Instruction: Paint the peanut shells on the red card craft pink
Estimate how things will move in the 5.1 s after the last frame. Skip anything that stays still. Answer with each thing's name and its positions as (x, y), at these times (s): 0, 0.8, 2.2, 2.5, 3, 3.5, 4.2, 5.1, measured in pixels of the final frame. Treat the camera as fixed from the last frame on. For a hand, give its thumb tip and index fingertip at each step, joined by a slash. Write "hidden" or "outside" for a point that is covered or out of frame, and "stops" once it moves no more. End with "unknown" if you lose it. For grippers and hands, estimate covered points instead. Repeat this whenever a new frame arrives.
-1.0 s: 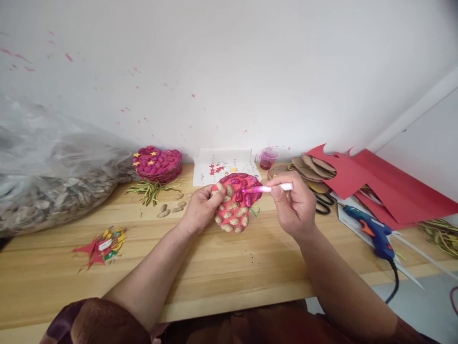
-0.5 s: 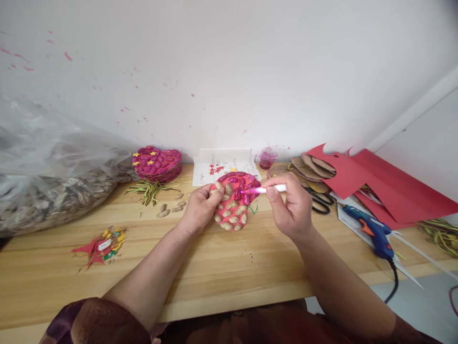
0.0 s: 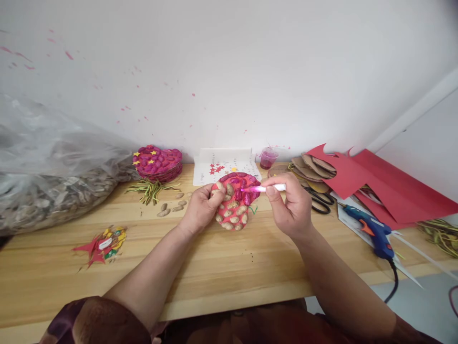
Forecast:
white paintbrush with pink tip: (263, 189) (261, 192) (266, 188) (290, 161) (277, 146) (270, 149) (278, 156) (266, 181)
left hand: (229, 190)/(221, 199) (231, 193)/(223, 203) (228, 187)/(221, 199) (231, 187)/(223, 199) (234, 189)/(227, 200) (240, 198)/(235, 199) (236, 194)/(231, 196) (235, 192)/(231, 201)
right hand: (269, 188)/(264, 189) (266, 188)/(261, 191) (274, 186)/(267, 186) (301, 153)/(294, 157) (276, 141)/(276, 147) (268, 147)/(270, 152) (285, 147)/(280, 153) (275, 176)/(268, 178)

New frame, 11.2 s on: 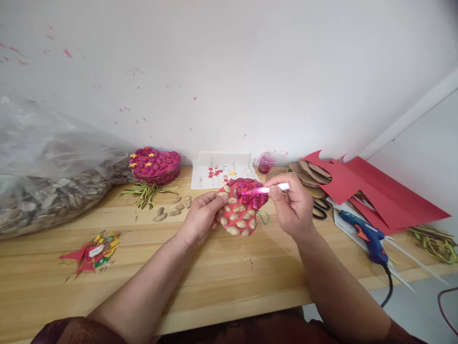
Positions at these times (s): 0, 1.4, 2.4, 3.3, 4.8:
white paintbrush with pink tip: (265, 190) (260, 195) (258, 196) (258, 196) (255, 200)
left hand: (234, 195)/(226, 206) (235, 196)/(228, 205) (237, 202)/(228, 211) (234, 198)/(229, 208) (235, 206)/(228, 215)
right hand: (272, 188)/(267, 187) (266, 192)/(261, 194) (262, 193)/(257, 197) (262, 194)/(258, 197) (257, 198)/(254, 202)

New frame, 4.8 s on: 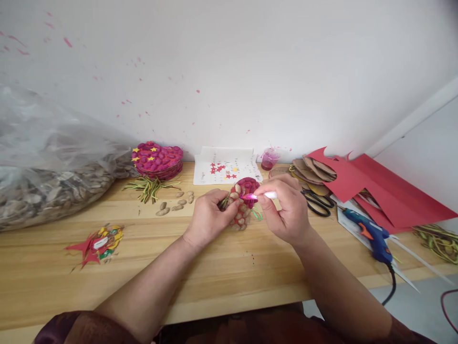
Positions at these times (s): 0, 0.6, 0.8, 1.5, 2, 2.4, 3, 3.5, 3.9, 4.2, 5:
white paintbrush with pink tip: (259, 196) (259, 196) (258, 197) (259, 198) (260, 197) (261, 197) (266, 190) (268, 190) (265, 192) (265, 192) (274, 185)
right hand: (260, 194)/(258, 197) (260, 195)/(257, 198) (260, 196)/(258, 200) (259, 199)/(258, 200) (263, 196)/(260, 199) (263, 196)/(261, 199) (274, 189)/(268, 189) (274, 189)/(268, 188) (270, 191)/(266, 191) (269, 192)/(264, 191) (281, 184)/(274, 184)

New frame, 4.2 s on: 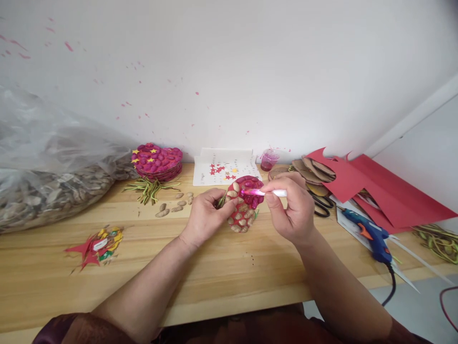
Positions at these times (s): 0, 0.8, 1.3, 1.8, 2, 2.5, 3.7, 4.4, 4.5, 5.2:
white paintbrush with pink tip: (264, 193) (273, 186) (272, 188) (269, 193) (271, 195) (270, 191) (275, 186) stops
right hand: (268, 192)/(263, 192) (280, 185)/(273, 184) (279, 188)/(272, 186) (273, 195)/(268, 192) (273, 196)/(270, 194) (273, 192)/(270, 190) (282, 186)/(276, 184) stops

